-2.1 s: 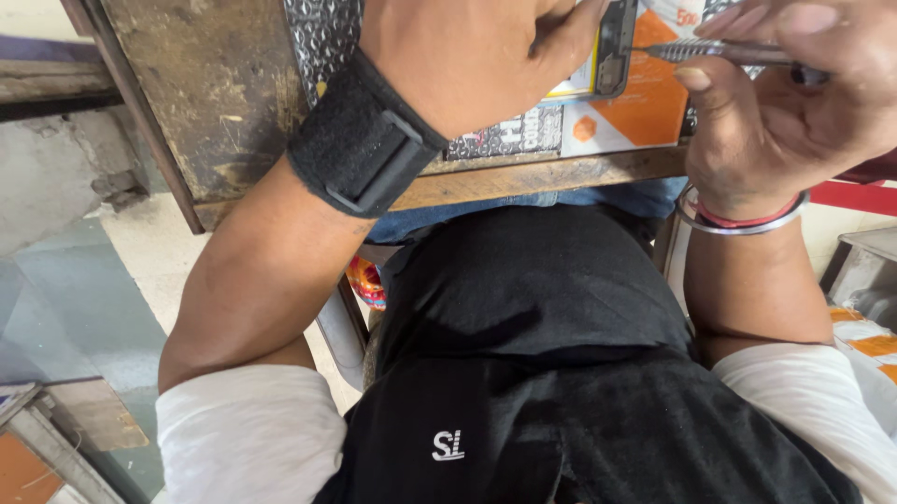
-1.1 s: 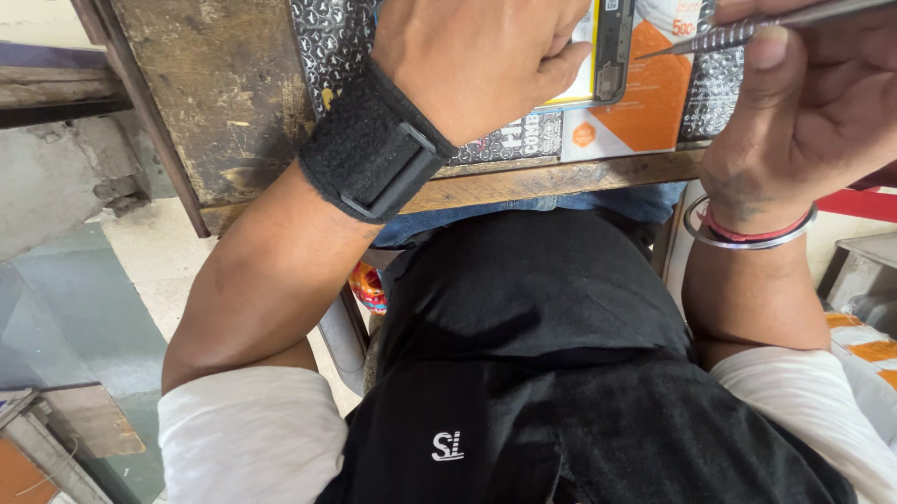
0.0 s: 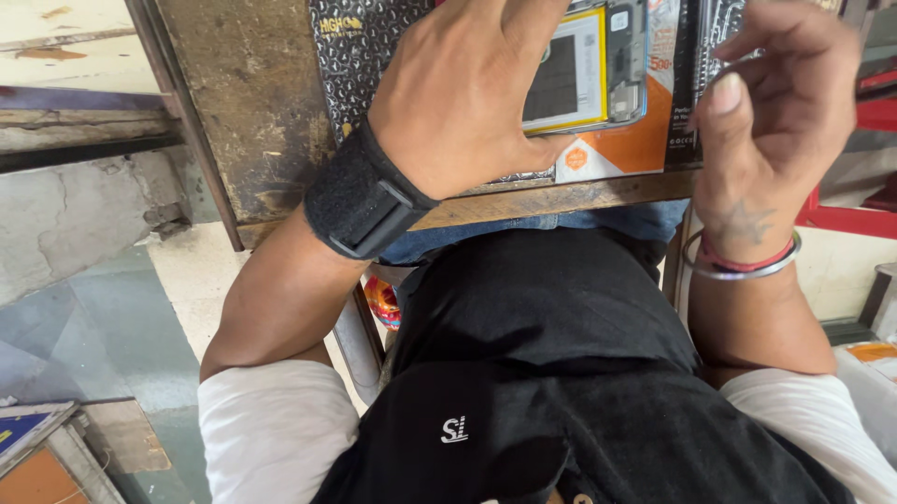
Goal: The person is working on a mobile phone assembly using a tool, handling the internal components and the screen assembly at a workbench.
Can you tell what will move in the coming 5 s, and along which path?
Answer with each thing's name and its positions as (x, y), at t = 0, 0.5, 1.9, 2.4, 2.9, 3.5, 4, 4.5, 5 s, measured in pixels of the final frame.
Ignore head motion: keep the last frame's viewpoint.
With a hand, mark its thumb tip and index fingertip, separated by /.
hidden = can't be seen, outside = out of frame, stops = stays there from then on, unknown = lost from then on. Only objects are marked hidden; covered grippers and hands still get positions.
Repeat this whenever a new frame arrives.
opened blue smartphone with exposed battery: (549, 73) (581, 57) (595, 79) (616, 66) (658, 51) (617, 58) (602, 95) (627, 105) (623, 106)
left hand: (566, 138)/outside (615, 135)/outside unknown
right hand: (713, 92)/(755, 32) (507, 208)/(502, 165) (579, 137)/(568, 46) (609, 95)/(597, 26) (663, 81)/(640, 53) (658, 54)/(589, 41) (664, 69)/(576, 76) (667, 84)/(587, 61) (662, 81)/(581, 70)

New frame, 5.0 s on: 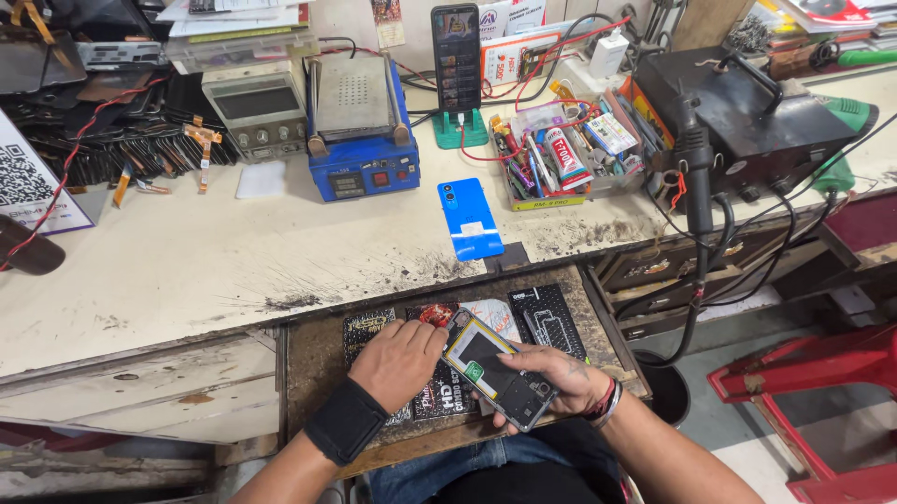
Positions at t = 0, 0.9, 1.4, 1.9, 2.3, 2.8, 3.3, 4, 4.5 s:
opened blue smartphone with exposed battery: (498, 371) (499, 374) (499, 376) (478, 382) (475, 379) (474, 375) (476, 370) (469, 370) (474, 356)
left hand: (430, 352)/(436, 333) (434, 354)/(442, 334) (444, 343)/(440, 329) (426, 354)/(427, 341) (433, 358)/(426, 350) (428, 354)/(430, 352) (431, 359)/(428, 359) (446, 382)/(440, 368) (437, 370)/(426, 357)
right hand: (506, 356)/(476, 363) (507, 360)/(479, 371) (511, 364)/(480, 369) (503, 381)/(474, 387) (498, 385)/(481, 376) (499, 374)/(484, 370) (495, 370)/(487, 357) (488, 383)/(483, 361) (502, 372)/(510, 353)

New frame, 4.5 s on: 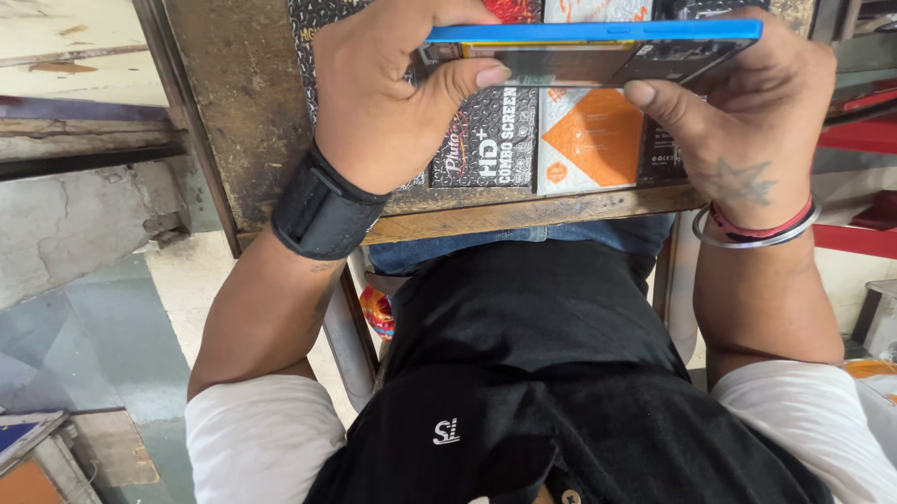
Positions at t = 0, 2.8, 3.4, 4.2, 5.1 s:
opened blue smartphone with exposed battery: (591, 48) hidden (555, 73) (546, 66) (551, 80)
silver precision screwdriver: hidden (588, 124) hidden hidden (565, 114)
right hand: (630, 95)/(665, 55) (622, 140)/(616, 111) (598, 174)/(569, 136) (553, 172)/(558, 151) (609, 142)/(572, 96)

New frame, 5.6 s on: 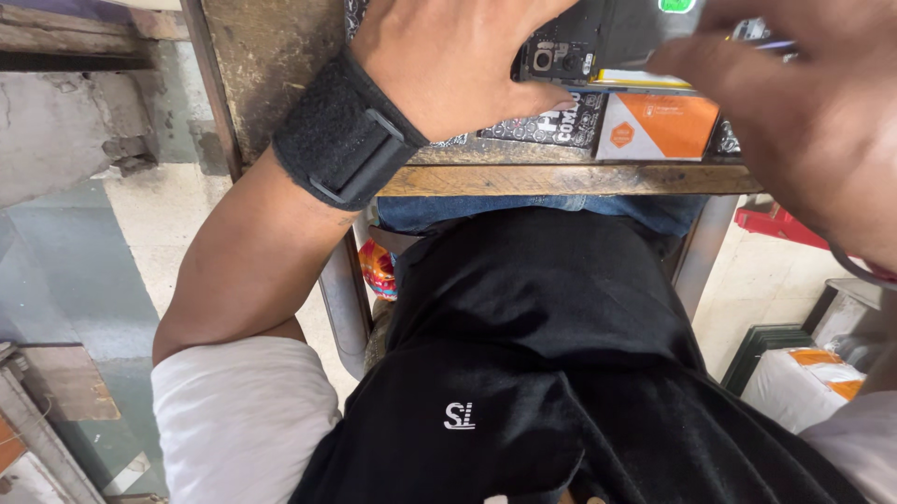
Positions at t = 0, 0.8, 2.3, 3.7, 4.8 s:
opened blue smartphone with exposed battery: (631, 39) (605, 28) (546, 37) (573, 32) (556, 32)
left hand: (554, 99)/outside (549, 94)/outside (553, 83)/outside (549, 99)/outside (561, 78)/outside
right hand: (708, 136)/(645, 80) (699, 30)/(699, 6) (628, 79)/(657, 67) (665, 41)/(676, 6) (624, 50)/(663, 40)

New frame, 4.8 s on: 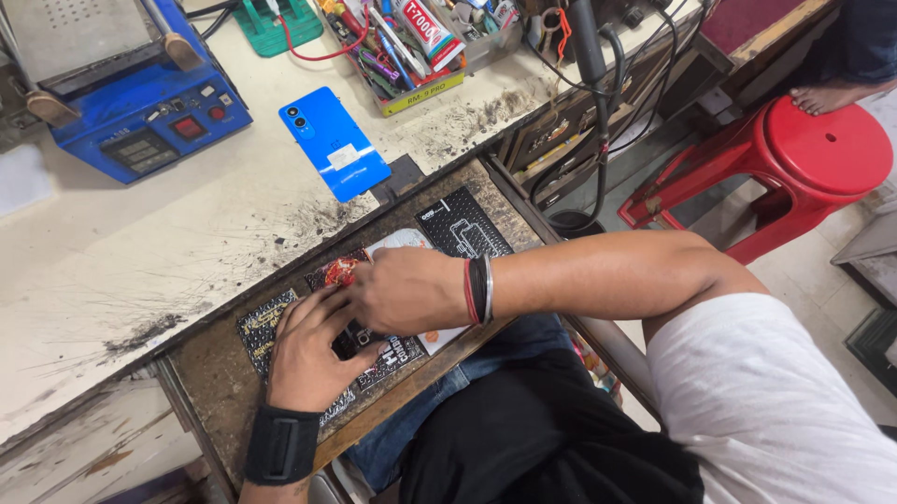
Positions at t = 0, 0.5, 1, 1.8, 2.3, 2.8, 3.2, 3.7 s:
opened blue smartphone with exposed battery: (360, 335) (359, 333) (362, 330) (367, 328) (382, 322) stops
left hand: (380, 347)/(359, 302) (380, 347)/(359, 302) (383, 346)/(362, 300) (382, 346)/(361, 294) (376, 364)/(341, 310) (364, 335)/(343, 318) (350, 332)/(344, 334) (357, 334)/(340, 320)
right hand: (388, 322)/(402, 305) (384, 321)/(398, 305) (385, 318)/(403, 307) (400, 313)/(403, 303) (399, 313)/(379, 312) (400, 311)/(382, 309) (394, 309)/(378, 307) (388, 306)/(374, 304)

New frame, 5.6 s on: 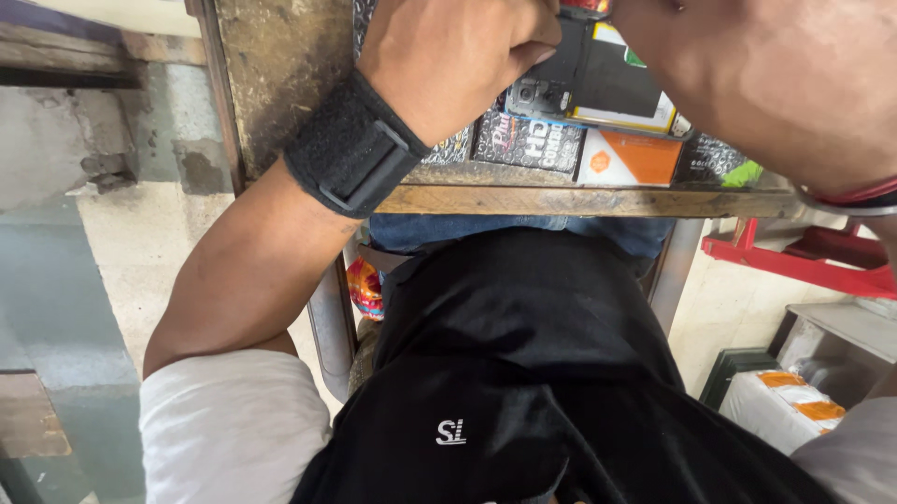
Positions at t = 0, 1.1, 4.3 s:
silver precision screwdriver: hidden (675, 6) (615, 118)
right hand: (685, 9)/outside (716, 29)/(697, 3) (657, 144)/(640, 118)

